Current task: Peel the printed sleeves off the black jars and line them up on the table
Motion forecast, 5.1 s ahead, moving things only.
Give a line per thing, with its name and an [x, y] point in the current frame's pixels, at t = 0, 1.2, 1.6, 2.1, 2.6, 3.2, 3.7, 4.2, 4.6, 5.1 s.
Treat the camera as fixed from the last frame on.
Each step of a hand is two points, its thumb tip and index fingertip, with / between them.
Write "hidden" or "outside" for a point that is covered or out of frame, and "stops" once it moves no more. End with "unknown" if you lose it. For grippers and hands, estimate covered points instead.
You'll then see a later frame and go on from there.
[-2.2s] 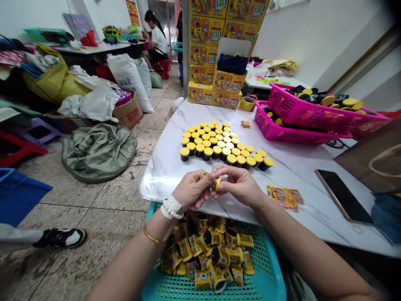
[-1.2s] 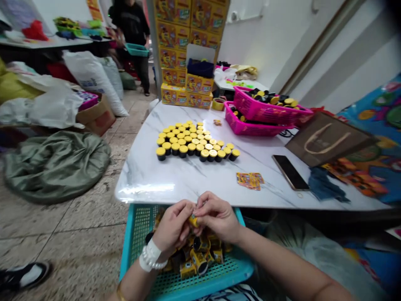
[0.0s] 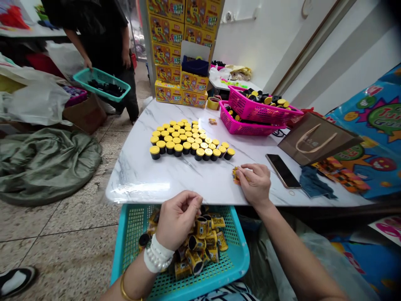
black jar with yellow lid: [199, 154] [199, 154] [199, 154] [199, 154] [199, 154] [196, 156] [196, 161] [191, 165] [189, 169] [187, 172]
yellow printed sleeve: [236, 173] [189, 181] [190, 181] [187, 183] [182, 183] [173, 190] [169, 173] [176, 170] [175, 171] [174, 175]
left hand: [202, 197]/[203, 202] [178, 184]/[182, 187] [173, 186]/[173, 182] [177, 186]/[178, 188] [181, 189]/[181, 185] [175, 187]/[174, 194] [171, 171]/[170, 174] [174, 170]/[174, 170] [174, 170]/[173, 171] [173, 170]/[174, 175]
right hand: [237, 170]/[235, 169] [194, 175]/[192, 186] [193, 176]/[192, 186] [192, 180]/[189, 187] [186, 185]/[185, 190] [197, 158]/[200, 155] [194, 162]/[195, 152] [191, 165]/[191, 160] [188, 167]/[188, 164] [185, 173]/[187, 167]

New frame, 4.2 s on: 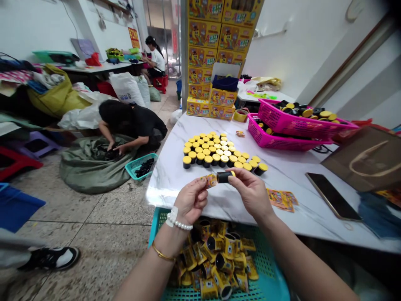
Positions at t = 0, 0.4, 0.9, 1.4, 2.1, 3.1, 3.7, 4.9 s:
black jar with yellow lid: [225, 176] [223, 180] [221, 184] [217, 175] [217, 176] [212, 177] [213, 177] [218, 179]
left hand: [210, 180]/[208, 180] [210, 181]/[207, 181] [209, 180]/[208, 185] [208, 177]/[204, 171] [213, 178]/[211, 174] [213, 170]/[209, 174] [218, 169]/[213, 174] [217, 170]/[217, 182]
right hand: [227, 177]/[225, 172] [224, 179]/[223, 176] [221, 185]/[222, 179] [216, 182]/[217, 169] [218, 182]/[215, 170] [216, 182]/[217, 176] [217, 176]/[214, 174] [224, 177]/[221, 175]

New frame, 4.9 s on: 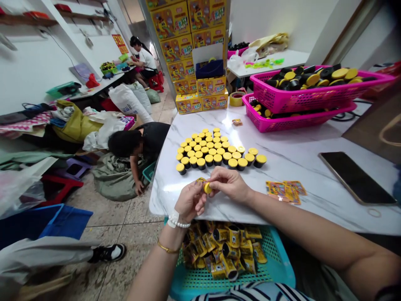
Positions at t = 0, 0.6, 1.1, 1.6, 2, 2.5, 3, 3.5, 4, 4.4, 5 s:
black jar with yellow lid: [206, 187] [206, 211] hidden hidden hidden hidden hidden hidden hidden hidden hidden
black jar with yellow lid: [180, 169] [180, 169] [180, 169] [180, 169] [180, 169] [180, 169] [180, 169] [180, 169] [183, 175] [183, 180] [189, 182]
yellow printed sleeve: [204, 186] [205, 211] hidden hidden hidden hidden hidden hidden hidden hidden hidden
yellow printed sleeve: hidden hidden [276, 190] [232, 198] [221, 210] [220, 215] [212, 211] [177, 213] [168, 202] [173, 188] [178, 187]
left hand: [204, 180]/[208, 189] [202, 199]/[209, 210] [214, 237]/[209, 223] [232, 206]/[230, 202] [212, 205]/[211, 194] [209, 220]/[214, 216] [209, 217]/[209, 215] [170, 213]/[172, 216] [167, 202]/[166, 202] [172, 187]/[171, 188] [178, 183]/[179, 185]
right hand: [210, 187]/[208, 183] [209, 214]/[206, 209] [281, 187]/[278, 186] [240, 202]/[238, 202] [221, 202]/[228, 214] [224, 205]/[229, 220] [216, 213]/[223, 228] [181, 203]/[182, 199] [186, 179]/[180, 175] [184, 183]/[184, 175] [187, 186]/[190, 177]

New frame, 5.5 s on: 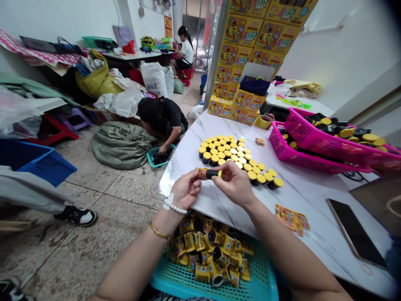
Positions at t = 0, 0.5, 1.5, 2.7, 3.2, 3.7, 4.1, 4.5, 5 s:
black jar with yellow lid: [213, 174] [213, 175] [218, 180] [216, 179] [213, 196] [216, 220] hidden hidden hidden
yellow printed sleeve: [202, 174] [206, 174] [216, 180] [214, 178] [212, 194] [215, 221] hidden hidden hidden
yellow printed sleeve: hidden hidden hidden hidden hidden hidden hidden [285, 210] [234, 204]
left hand: [200, 170]/[200, 172] [201, 174]/[199, 170] [217, 176]/[215, 177] [220, 178]/[217, 182] [211, 180]/[213, 195] [217, 202]/[219, 220] [231, 229]/[228, 232] [238, 223]/[235, 221] [235, 202]/[232, 206]
right hand: [213, 178]/[217, 174] [207, 183]/[214, 172] [222, 185]/[221, 175] [221, 181]/[219, 178] [218, 200]/[219, 195] [222, 225]/[220, 217] [256, 228]/[253, 222] [285, 211]/[283, 215] [235, 207]/[234, 200]

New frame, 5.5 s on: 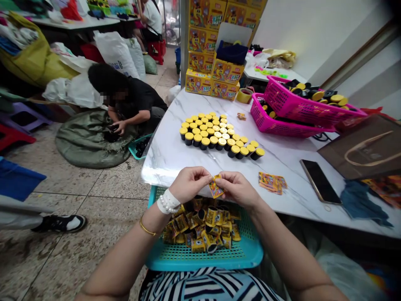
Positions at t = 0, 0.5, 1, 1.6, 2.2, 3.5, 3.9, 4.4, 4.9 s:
black jar with yellow lid: [234, 151] [234, 151] [234, 151] [234, 151] [234, 151] [216, 162] [219, 164] [218, 164] [207, 179]
yellow printed sleeve: [216, 187] [220, 182] [209, 183] [204, 190] [206, 170] [204, 163] [207, 165] [208, 165] [199, 179]
left hand: [214, 176]/[213, 182] [211, 183]/[215, 186] [206, 180]/[206, 183] [207, 184]/[204, 190] [207, 167]/[205, 172] [207, 162]/[205, 164] [205, 163]/[207, 165] [206, 164]/[208, 166] [208, 177]/[206, 174]
right hand: [216, 179]/[217, 186] [223, 172]/[221, 187] [213, 180]/[213, 186] [209, 181]/[212, 196] [233, 155]/[234, 152] [220, 160]/[221, 157] [219, 164]/[224, 159] [218, 166]/[222, 158] [207, 184]/[207, 173]

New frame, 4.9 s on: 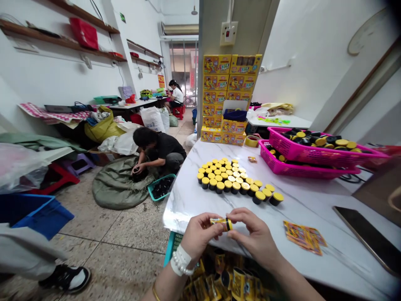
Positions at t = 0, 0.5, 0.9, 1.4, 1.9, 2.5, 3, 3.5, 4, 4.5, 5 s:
black jar with yellow lid: [226, 225] [225, 220] [227, 220] [230, 213] [224, 206] [225, 207] [226, 203] [227, 202] [229, 205] [233, 257] hidden
yellow printed sleeve: [219, 223] [221, 220] [223, 221] [228, 212] [223, 205] [223, 205] [223, 203] [226, 202] [227, 205] [229, 256] hidden
left hand: [227, 222]/[225, 219] [225, 218]/[224, 217] [230, 225]/[229, 215] [230, 197]/[230, 208] [229, 200]/[229, 208] [228, 198]/[227, 206] [230, 201]/[227, 200] [228, 197]/[227, 200] [228, 195]/[227, 200] [225, 244]/[225, 242] outside/[254, 288]
right hand: [227, 229]/[226, 217] [229, 228]/[226, 215] [229, 222]/[226, 215] [233, 217]/[233, 209] [231, 210]/[231, 206] [229, 214]/[229, 207] [229, 208]/[230, 201] [230, 207]/[231, 200] [232, 204]/[228, 199] [239, 265]/[232, 258] [302, 229]/[304, 229]

